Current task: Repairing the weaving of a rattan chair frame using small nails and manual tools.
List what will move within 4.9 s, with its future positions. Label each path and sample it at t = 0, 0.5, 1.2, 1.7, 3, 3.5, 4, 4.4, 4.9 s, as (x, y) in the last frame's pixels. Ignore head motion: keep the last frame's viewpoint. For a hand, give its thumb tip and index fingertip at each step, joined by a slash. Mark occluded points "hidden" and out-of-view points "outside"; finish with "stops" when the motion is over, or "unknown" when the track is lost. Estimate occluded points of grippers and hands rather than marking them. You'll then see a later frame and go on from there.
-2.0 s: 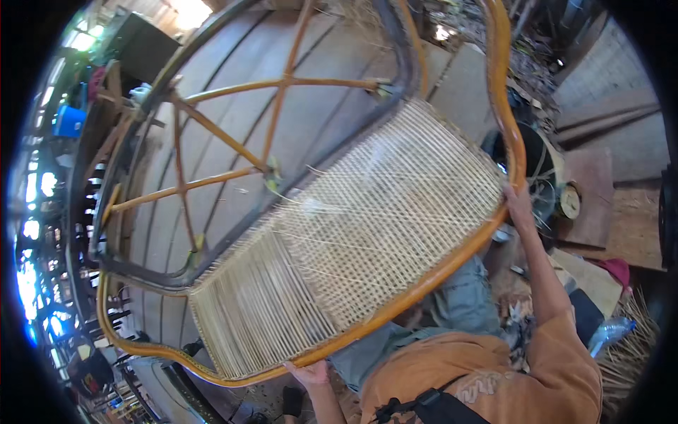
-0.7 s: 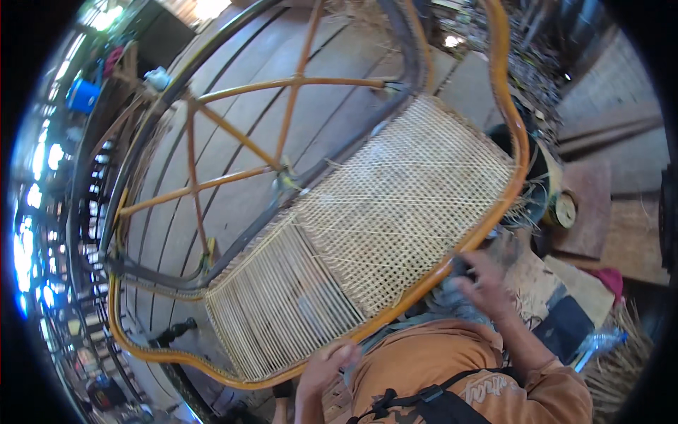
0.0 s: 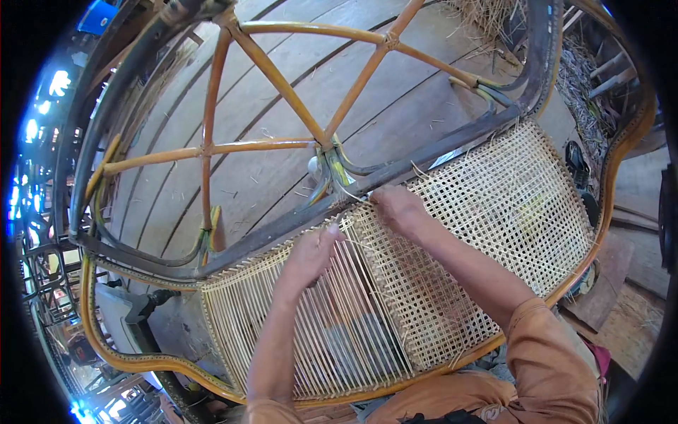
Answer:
small knife with black handle: (320, 265) (369, 207) (345, 188) (377, 181) (305, 185) (339, 175) (374, 166) (369, 172) (351, 167)
thin rattan strand: (358, 197) (384, 197) (407, 214) hidden (386, 196) (400, 210) hidden hidden hidden
left hand: (330, 223)/(337, 235) (362, 208)/(355, 212) (383, 197)/(381, 199) (393, 209)/(394, 203) (371, 188)/(348, 185) (378, 189)/(375, 189) (386, 199)/(385, 197) (385, 203)/(385, 200) (383, 195)/(383, 189)
right hand: (378, 202)/(376, 200) (395, 202)/(399, 203) (416, 219)/(432, 225) (414, 224)/(419, 224) (396, 202)/(400, 202) (411, 212)/(422, 222) (402, 216)/(407, 216) (405, 218)/(410, 217) (404, 214)/(411, 210)

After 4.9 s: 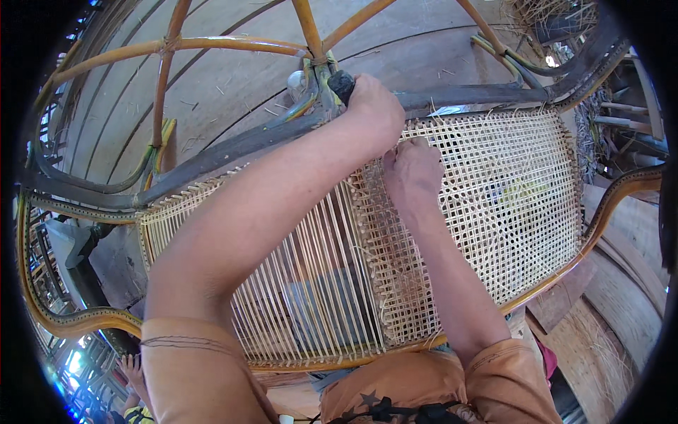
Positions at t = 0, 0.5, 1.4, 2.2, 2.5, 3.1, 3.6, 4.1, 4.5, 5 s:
small knife with black handle: (342, 86) (263, 92) (302, 86) (357, 83) (384, 85) (344, 67) (373, 111) (376, 116) stops
thin rattan strand: hidden (358, 122) (380, 146) hidden hidden hidden hidden hidden hidden hidden
left hand: (375, 129)/(376, 122) (344, 111)/(320, 105) (361, 115)/(347, 112) (376, 134)/(376, 126) (379, 135)/(379, 128) (372, 111)/(372, 103) (361, 119)/(354, 118) (362, 122)/(359, 119) (361, 124)/(357, 124) (357, 121)/(353, 122)
right hand: (394, 158)/(402, 155) (395, 146)/(399, 144) (389, 150)/(396, 167) (386, 147)/(386, 147) (391, 143)/(386, 138) (389, 146)/(390, 139) (386, 146)/(388, 143) (381, 148)/(387, 148) (383, 147)/(382, 142) (380, 146)/(382, 140)

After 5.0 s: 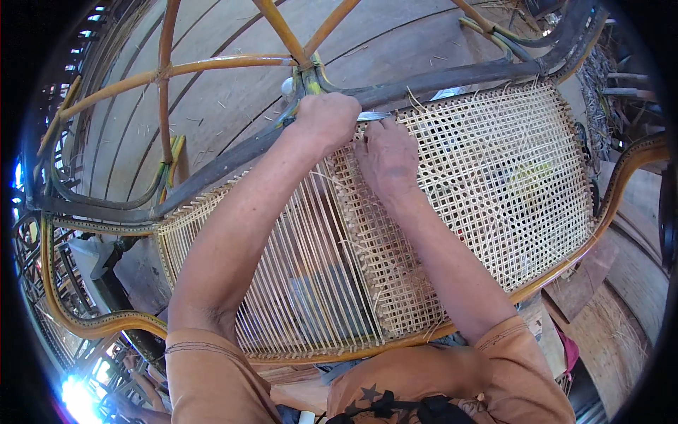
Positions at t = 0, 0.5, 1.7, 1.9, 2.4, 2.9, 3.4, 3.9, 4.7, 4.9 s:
small knife with black handle: (363, 116) (364, 118) (358, 107) (365, 104) (365, 102) (349, 92) (319, 106) (318, 105) (318, 112) (318, 112)
left hand: (342, 120)/(341, 121) (348, 123)/(346, 121) (344, 117)/(339, 115) (345, 114)/(342, 114) (345, 118)/(346, 115) (331, 108)/(333, 104) (312, 121)/(312, 123) (323, 117)/(312, 123) (325, 122)/(312, 122) (323, 123)/(312, 123)
right hand: (368, 141)/(370, 136) (371, 147)/(373, 142) (379, 142)/(372, 137) (378, 144)/(373, 137) (377, 130)/(369, 123) (375, 138)/(372, 131) (373, 138)/(372, 134) (424, 117)/(421, 112) (412, 123)/(411, 118) (411, 124)/(410, 118)

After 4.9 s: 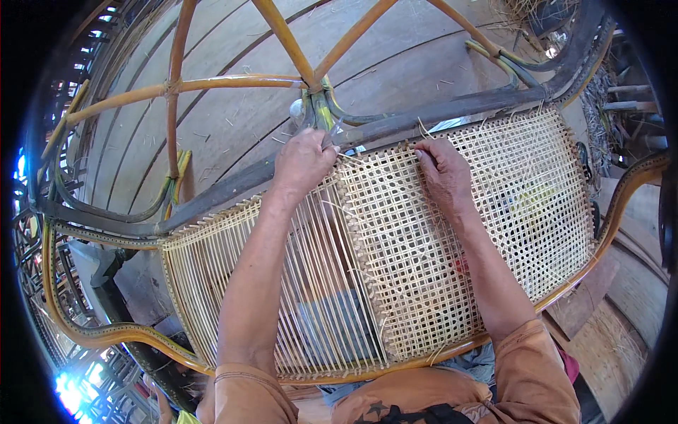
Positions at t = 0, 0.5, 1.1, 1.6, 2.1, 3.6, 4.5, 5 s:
small knife with black handle: (328, 138) (334, 146) (359, 192) (359, 191) (355, 218) (384, 349) (391, 345) (422, 365)
dark metal pliers: hidden hidden hidden hidden hidden (473, 379) (479, 390) (484, 399)
thin rattan strand: (350, 158) (364, 152) hidden hidden hidden hidden hidden hidden
left hand: (334, 150)/(322, 149) (344, 158)/(330, 161) (354, 198)/(349, 195) (356, 196)/(350, 193) (358, 225)/(350, 210) (393, 347)/(381, 349) (395, 346)/(388, 343) (426, 369)/(416, 356)
right hand: (420, 153)/(420, 148) (386, 149)/(386, 142) (365, 160)/(364, 156) (362, 168)/(363, 163) (528, 228)/(533, 213) (460, 390)/(459, 387) (436, 392)/(435, 392) (471, 412)/(478, 403)

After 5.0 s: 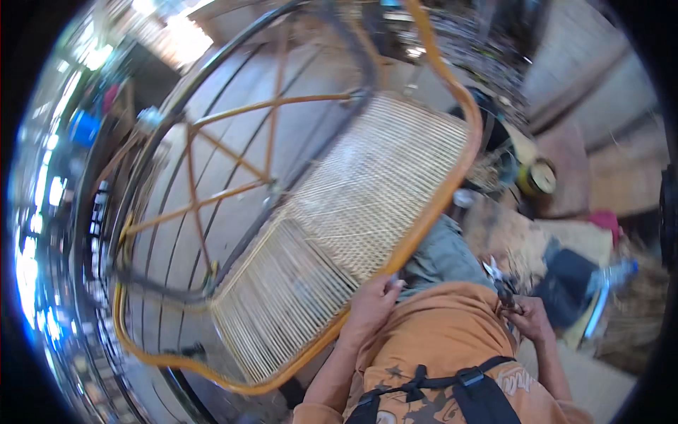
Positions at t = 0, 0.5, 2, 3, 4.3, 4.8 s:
small knife with black handle: (393, 284) (265, 219) (289, 210) (291, 205) (281, 199) (285, 199)
dark metal pliers: (507, 298) (394, 186) (304, 188) (268, 158) (516, 295) (517, 294)
left hand: (393, 282)/(386, 282) (275, 215)/(275, 220) (291, 212)/(290, 218) (290, 214)/(287, 220) (281, 203)/(276, 205) (283, 204)/(280, 202)
right hand: (503, 318)/(503, 305) (392, 213)/(387, 203) (305, 183)/(306, 176) (272, 161)/(269, 161) (518, 308)/(521, 304) (519, 306)/(521, 304)

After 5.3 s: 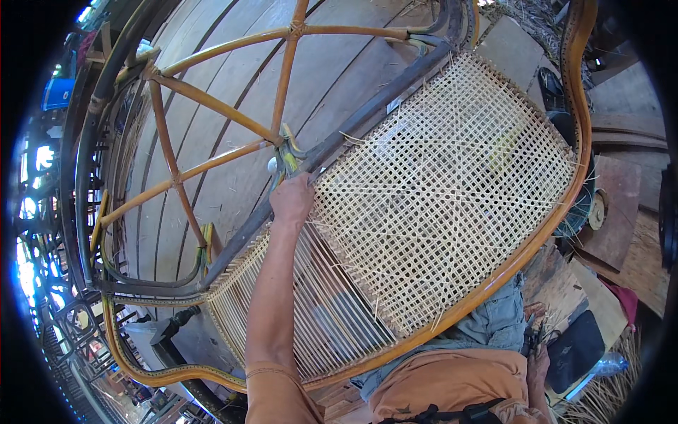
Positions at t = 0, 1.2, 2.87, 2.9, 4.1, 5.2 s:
small knife with black handle: (312, 178) (309, 201) (310, 198) (311, 196) (318, 182) (345, 217)
left hand: (307, 185)/(308, 179) (313, 204)/(309, 197) (312, 200)/(310, 197) (312, 199)/(310, 195) (313, 189)/(310, 182) (326, 208)/(347, 208)
right hand: (534, 351)/(536, 350) (554, 269)/(553, 252) (338, 187)/(323, 178) (337, 188)/(323, 179) (330, 173)/(329, 168) (348, 221)/(348, 198)

